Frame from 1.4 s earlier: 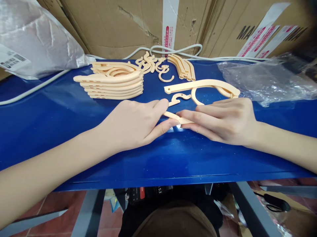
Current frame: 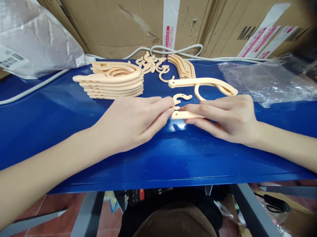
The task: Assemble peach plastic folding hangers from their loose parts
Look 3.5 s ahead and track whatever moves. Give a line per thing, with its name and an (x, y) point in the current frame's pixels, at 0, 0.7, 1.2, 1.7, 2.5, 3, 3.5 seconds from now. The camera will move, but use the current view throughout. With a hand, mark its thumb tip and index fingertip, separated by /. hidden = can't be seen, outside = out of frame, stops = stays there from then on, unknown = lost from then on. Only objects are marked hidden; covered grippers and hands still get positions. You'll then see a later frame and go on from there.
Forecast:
peach plastic hanger arm: (174, 108) (169, 105) hidden hidden (143, 115) (148, 102) hidden
peach plastic hanger arm: (191, 115) (190, 113) (190, 113) (186, 119) (184, 128) (189, 116) (190, 114)
curved peach hanger arm with pivot hole: (204, 81) (204, 81) (204, 81) (199, 87) (211, 98) (199, 91) (199, 91)
left hand: (172, 110)/(167, 115) (165, 102)/(158, 112) (167, 107)/(166, 115) unknown
right hand: (188, 121)/(178, 111) (188, 118)/(178, 108) (187, 118)/(177, 107) (186, 123)/(175, 113) (185, 131)/(171, 123) (186, 120)/(171, 105) (187, 119)/(174, 110)

